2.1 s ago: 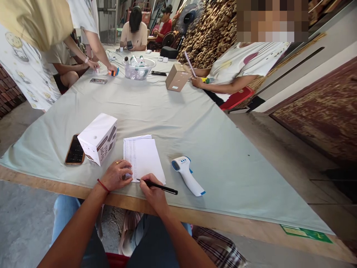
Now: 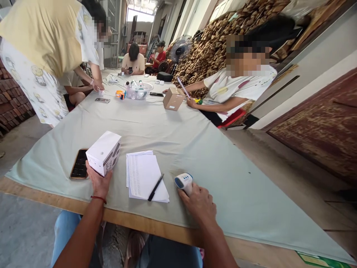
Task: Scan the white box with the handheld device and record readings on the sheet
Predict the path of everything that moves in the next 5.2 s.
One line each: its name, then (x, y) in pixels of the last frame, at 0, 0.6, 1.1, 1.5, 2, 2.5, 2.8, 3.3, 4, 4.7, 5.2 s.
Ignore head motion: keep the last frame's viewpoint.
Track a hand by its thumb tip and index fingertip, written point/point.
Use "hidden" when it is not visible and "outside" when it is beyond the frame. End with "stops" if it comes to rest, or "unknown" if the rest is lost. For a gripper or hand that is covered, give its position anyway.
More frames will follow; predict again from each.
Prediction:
white printed box: (104, 153) (114, 156) (114, 155) (114, 155) (114, 156) (114, 155) (108, 152) (110, 154) stops
white and blue infrared thermometer: (189, 188) (143, 188) (129, 181) (129, 181) (130, 182) (131, 183) (159, 189) (191, 199) (188, 192) (198, 195) (198, 195)
black pen: (156, 188) (156, 188) (156, 188) (156, 188) (156, 188) (156, 188) (156, 188) (156, 188) (156, 188) (155, 188) (181, 184)
left hand: (111, 169)/(88, 159) (108, 168)/(99, 158) (108, 167)/(101, 158) (109, 167)/(101, 158) (110, 167)/(101, 158) (116, 171)/(100, 158) (111, 168)/(92, 159) (128, 182)/(130, 181) (131, 192)/(134, 184) stops
right hand: (181, 187)/(191, 184) (139, 192)/(137, 193) (124, 182)/(122, 184) (124, 182)/(122, 185) (124, 183)/(122, 187) (126, 185)/(128, 194) (151, 189)/(150, 194) (181, 198)/(179, 200) (184, 193)/(188, 187) (160, 185)/(152, 181) (167, 184)/(169, 183)

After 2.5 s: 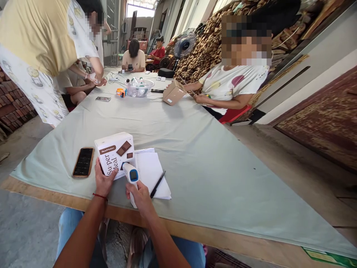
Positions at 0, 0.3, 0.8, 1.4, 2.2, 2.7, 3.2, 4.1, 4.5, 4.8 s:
white printed box: (115, 153) (108, 150) (110, 153) stops
white and blue infrared thermometer: (132, 181) (159, 186) (192, 196) (190, 189) (200, 193) stops
black pen: (158, 185) (158, 185) (158, 185) (158, 185) (156, 186) (182, 181) (174, 202) (164, 196) (161, 197) (160, 197)
left hand: (117, 169)/(101, 157) (112, 167)/(93, 158) (129, 180)/(132, 179) (133, 190)/(135, 182) (132, 192)/(135, 183) (132, 192)/(135, 183) (135, 192)/(137, 184) (137, 192)/(138, 189) stops
right hand: (127, 183)/(129, 191) (152, 187)/(151, 192) (183, 195)/(180, 197) (185, 191)/(190, 185) (161, 183)/(153, 179) (168, 181)/(171, 181) (154, 187)/(155, 192) (147, 193)/(146, 195) (146, 195)/(144, 196) (145, 195)/(144, 197)

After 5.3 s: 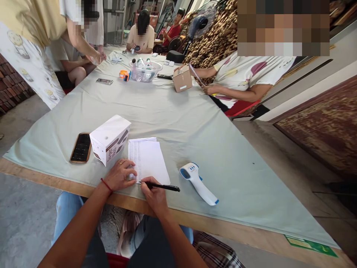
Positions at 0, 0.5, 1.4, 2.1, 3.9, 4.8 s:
white printed box: (110, 138) (110, 138) (110, 138) (110, 138) (108, 138) (125, 144)
white and blue infrared thermometer: (197, 182) (197, 182) (197, 182) (197, 182) (191, 176) (141, 176)
black pen: (161, 186) (161, 186) (161, 186) (162, 186) (162, 174) (162, 174)
left hand: (135, 180)/(136, 177) (135, 180)/(136, 177) (135, 181)/(136, 177) (135, 180)/(135, 177) (113, 156)/(96, 142) (115, 156)/(113, 147)
right hand: (143, 183)/(141, 184) (144, 182)/(142, 184) (144, 183)/(143, 184) (144, 183)/(143, 185) (184, 176)/(191, 174) (134, 175)/(134, 184)

